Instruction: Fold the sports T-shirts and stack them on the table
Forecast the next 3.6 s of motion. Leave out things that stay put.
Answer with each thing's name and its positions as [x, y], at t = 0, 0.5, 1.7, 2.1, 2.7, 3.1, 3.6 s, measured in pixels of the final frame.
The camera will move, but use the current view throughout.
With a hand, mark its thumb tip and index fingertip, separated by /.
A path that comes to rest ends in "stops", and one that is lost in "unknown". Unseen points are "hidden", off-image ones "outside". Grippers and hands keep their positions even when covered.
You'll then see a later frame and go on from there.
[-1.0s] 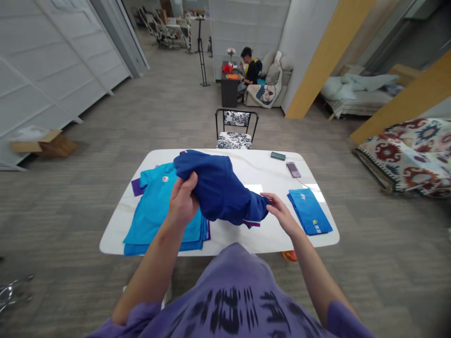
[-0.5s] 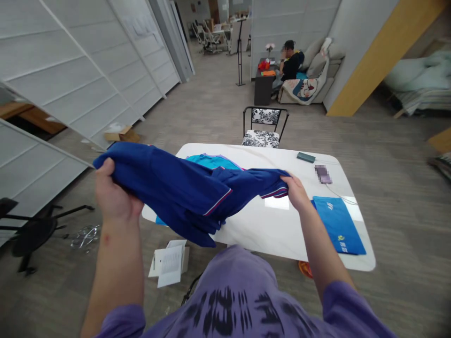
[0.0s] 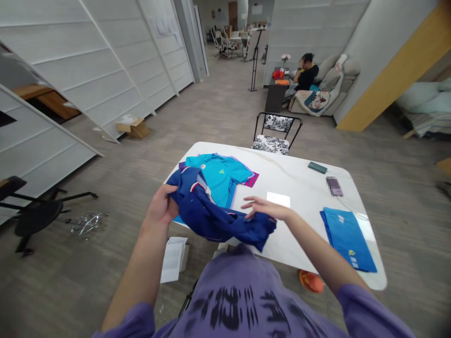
blue polo shirt with striped collar: [215, 216] [194, 193] [94, 184] [184, 177] [205, 187] [205, 185] [203, 180]
left hand: [179, 185]/[187, 177] [153, 165]/[152, 166] unknown
right hand: [256, 201]/[249, 202] [206, 170]/[215, 173] unknown

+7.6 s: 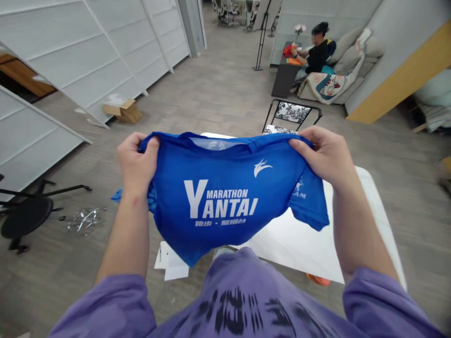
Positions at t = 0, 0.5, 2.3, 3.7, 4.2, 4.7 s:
blue Yantai Marathon T-shirt: [222, 197] [227, 191] [203, 192] stops
navy T-shirt with grey patterned shoulders: [362, 241] [362, 241] [330, 249] [268, 198] [228, 219] [209, 201]
left hand: [158, 139]/[157, 146] [206, 160]/[200, 155] [349, 226]/[352, 237] [244, 179]/[250, 178] [180, 247]/[173, 234] [191, 136]/[188, 133]
right hand: [293, 145]/[293, 140] [243, 181]/[248, 177] [387, 287]/[380, 287] [313, 199]/[306, 193] [362, 243]/[341, 232] [255, 143]/[254, 138]

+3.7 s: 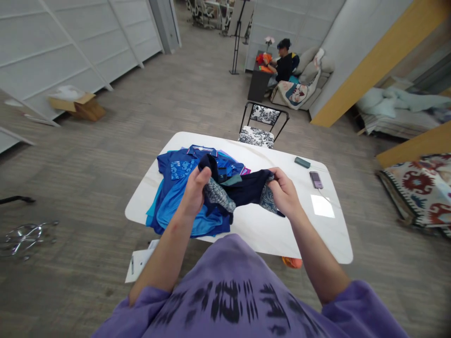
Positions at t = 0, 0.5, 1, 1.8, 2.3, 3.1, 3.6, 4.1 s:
navy T-shirt with grey patterned shoulders: [241, 190] [204, 213] [186, 199] [187, 201] [187, 201] hidden hidden hidden
left hand: [206, 165]/[215, 166] [143, 228]/[136, 219] [160, 131]/[157, 128] [231, 207]/[232, 202] [299, 192]/[293, 185] stops
right hand: [268, 181]/[263, 177] [291, 203]/[277, 197] [224, 138]/[224, 134] [286, 212]/[285, 211] [329, 194]/[328, 193] [321, 183]/[325, 181] [317, 183]/[324, 180] [324, 173]/[324, 170]

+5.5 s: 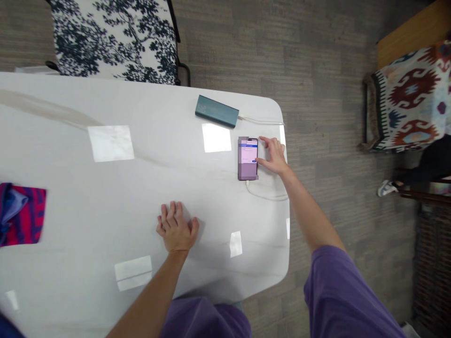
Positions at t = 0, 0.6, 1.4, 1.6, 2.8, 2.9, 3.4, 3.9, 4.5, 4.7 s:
navy T-shirt with grey patterned shoulders: outside outside outside outside outside outside outside outside [171, 238] [179, 229]
left hand: [195, 217]/[178, 203] [195, 219]/[178, 203] [195, 219]/[179, 204] [195, 219]/[178, 204] outside outside outside outside outside [160, 328]/[165, 298]
right hand: [255, 158]/[260, 139] [261, 152]/[264, 141] [270, 147]/[267, 142] [270, 148]/[269, 138] outside outside outside outside [200, 222]/[205, 210] [200, 257]/[202, 239]

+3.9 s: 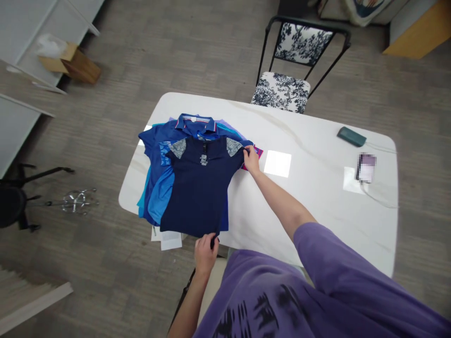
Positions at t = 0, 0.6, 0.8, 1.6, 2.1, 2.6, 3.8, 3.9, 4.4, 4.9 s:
navy T-shirt with grey patterned shoulders: [199, 186] [312, 210] [320, 209] [307, 214] [301, 215] [302, 213] [317, 216] [318, 216] [325, 224] [309, 214]
left hand: [217, 240]/[221, 234] [343, 258]/[341, 255] [332, 224]/[326, 215] [292, 259]/[295, 246] [272, 175]/[263, 171] [274, 173]/[272, 170] [320, 184]/[322, 174] [327, 182]/[326, 174] [360, 189]/[356, 184] unknown
right hand: [246, 150]/[244, 148] [360, 180]/[355, 179] [353, 200]/[352, 193] [336, 270]/[335, 260] [269, 256]/[272, 253] [272, 259]/[270, 257] [316, 266]/[315, 258] [327, 267]/[327, 260] [344, 263]/[343, 263] [324, 271]/[323, 268]

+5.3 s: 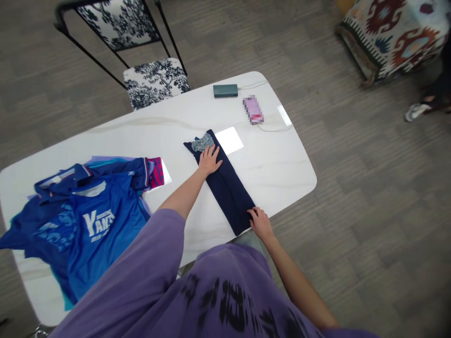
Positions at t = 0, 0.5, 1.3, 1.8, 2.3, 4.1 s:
navy T-shirt with grey patterned shoulders: [225, 185] [230, 197] [232, 273] [208, 214] [210, 166] [284, 162]
left hand: [221, 160]/[219, 147] [224, 212]/[220, 212] [245, 279]/[242, 267] [201, 192]/[200, 189] [222, 188]/[215, 173] [188, 262]/[185, 258]
right hand: [252, 220]/[247, 211] [261, 217]/[262, 216] [277, 259]/[266, 254] [237, 177]/[235, 169] [225, 173]/[220, 162] [284, 171]/[286, 157]

